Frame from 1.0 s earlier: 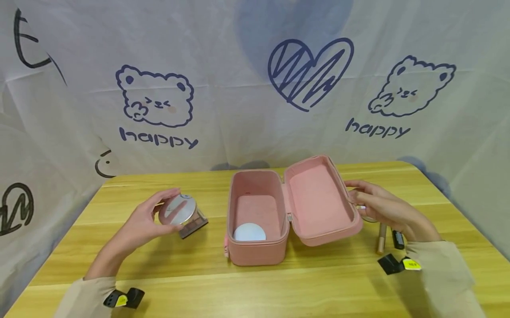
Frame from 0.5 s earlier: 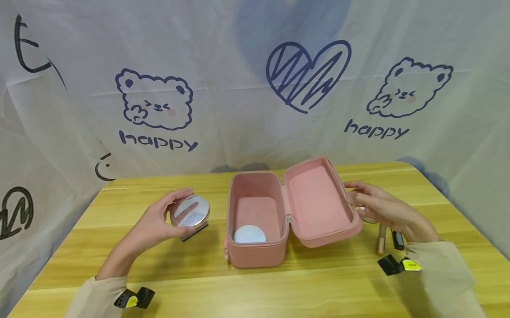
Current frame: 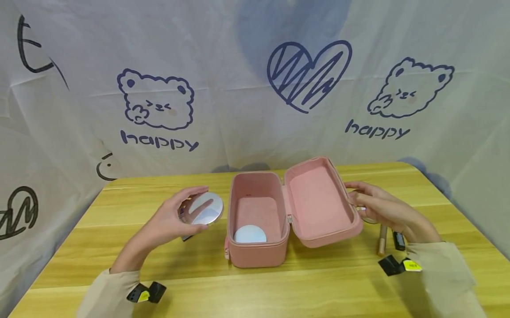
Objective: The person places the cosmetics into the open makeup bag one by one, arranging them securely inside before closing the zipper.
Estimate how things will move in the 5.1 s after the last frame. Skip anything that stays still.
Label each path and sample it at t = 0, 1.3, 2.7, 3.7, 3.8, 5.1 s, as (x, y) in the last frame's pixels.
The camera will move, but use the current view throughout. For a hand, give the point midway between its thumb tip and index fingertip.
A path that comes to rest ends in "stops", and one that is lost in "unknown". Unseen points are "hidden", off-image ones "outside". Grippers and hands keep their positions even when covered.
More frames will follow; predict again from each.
round silver compact: (203, 208) (236, 214) (251, 219) (250, 226) (251, 233) (251, 233)
left hand: (209, 205) (238, 213) (252, 218) (250, 215) (247, 212) (216, 193)

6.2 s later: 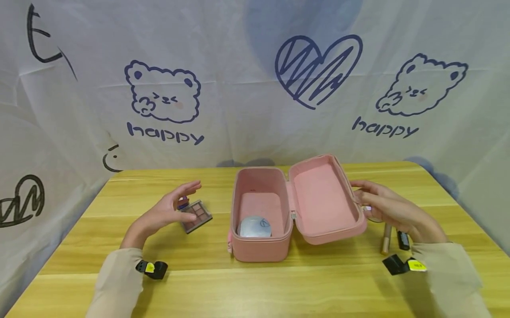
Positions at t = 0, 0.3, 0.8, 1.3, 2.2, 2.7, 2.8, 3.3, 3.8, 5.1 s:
eyeshadow palette: (195, 216) (195, 216) (195, 216) (195, 216) (195, 216) (195, 216) (195, 216) (195, 219) (197, 219) (205, 208)
left hand: (200, 196) (196, 199) (192, 200) (194, 204) (196, 207) (197, 208) (196, 208) (196, 211) (197, 210) (204, 203)

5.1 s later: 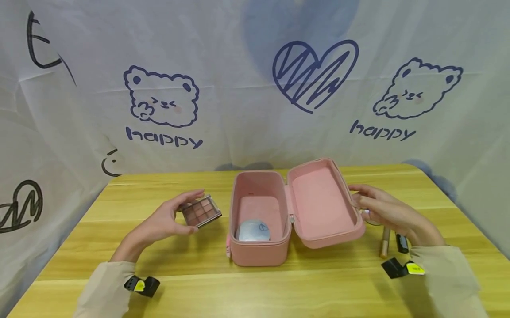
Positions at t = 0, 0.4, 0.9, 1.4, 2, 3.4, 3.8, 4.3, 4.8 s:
eyeshadow palette: (202, 212) (205, 210) (211, 212) (218, 210) (228, 212) (250, 210) (252, 213) (254, 217) (253, 219)
left hand: (203, 207) (205, 206) (210, 207) (217, 206) (227, 211) (248, 209) (251, 212) (252, 215) (251, 217)

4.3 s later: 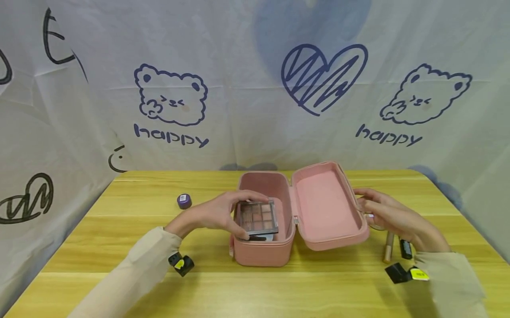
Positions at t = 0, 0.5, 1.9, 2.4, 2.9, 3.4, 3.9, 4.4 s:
eyeshadow palette: (258, 217) (257, 219) (266, 230) stops
left hand: (257, 216) (256, 217) (252, 206) unknown

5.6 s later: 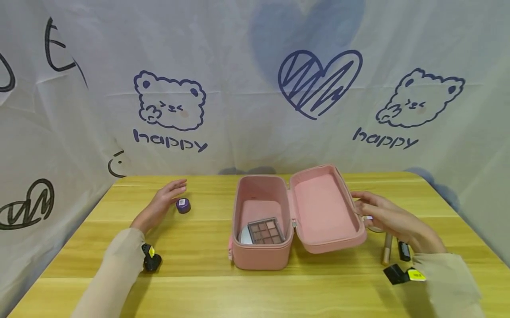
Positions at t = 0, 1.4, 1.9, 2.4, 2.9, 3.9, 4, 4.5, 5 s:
small purple jar: (183, 206) (183, 206) (183, 205) (183, 202) (185, 196) (194, 201) (197, 203) (204, 204) (208, 208)
left hand: (187, 183) (189, 194) (187, 195) (185, 190) (188, 186) (197, 190) (199, 193) (206, 194) (210, 198)

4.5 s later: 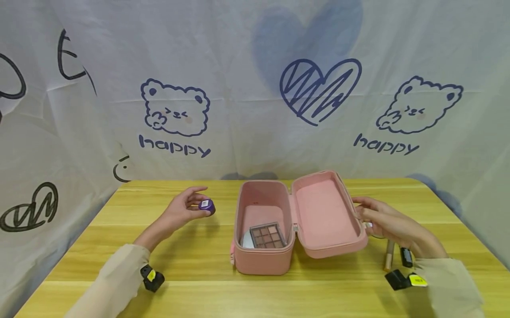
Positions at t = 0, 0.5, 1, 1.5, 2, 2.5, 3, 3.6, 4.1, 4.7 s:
small purple jar: (207, 207) (211, 210) (217, 212) (223, 213) (230, 214) (241, 216) (249, 219) (259, 221) (261, 224) (260, 235)
left hand: (209, 198) (213, 201) (219, 203) (224, 204) (231, 205) (243, 207) (252, 209) (261, 213) stops

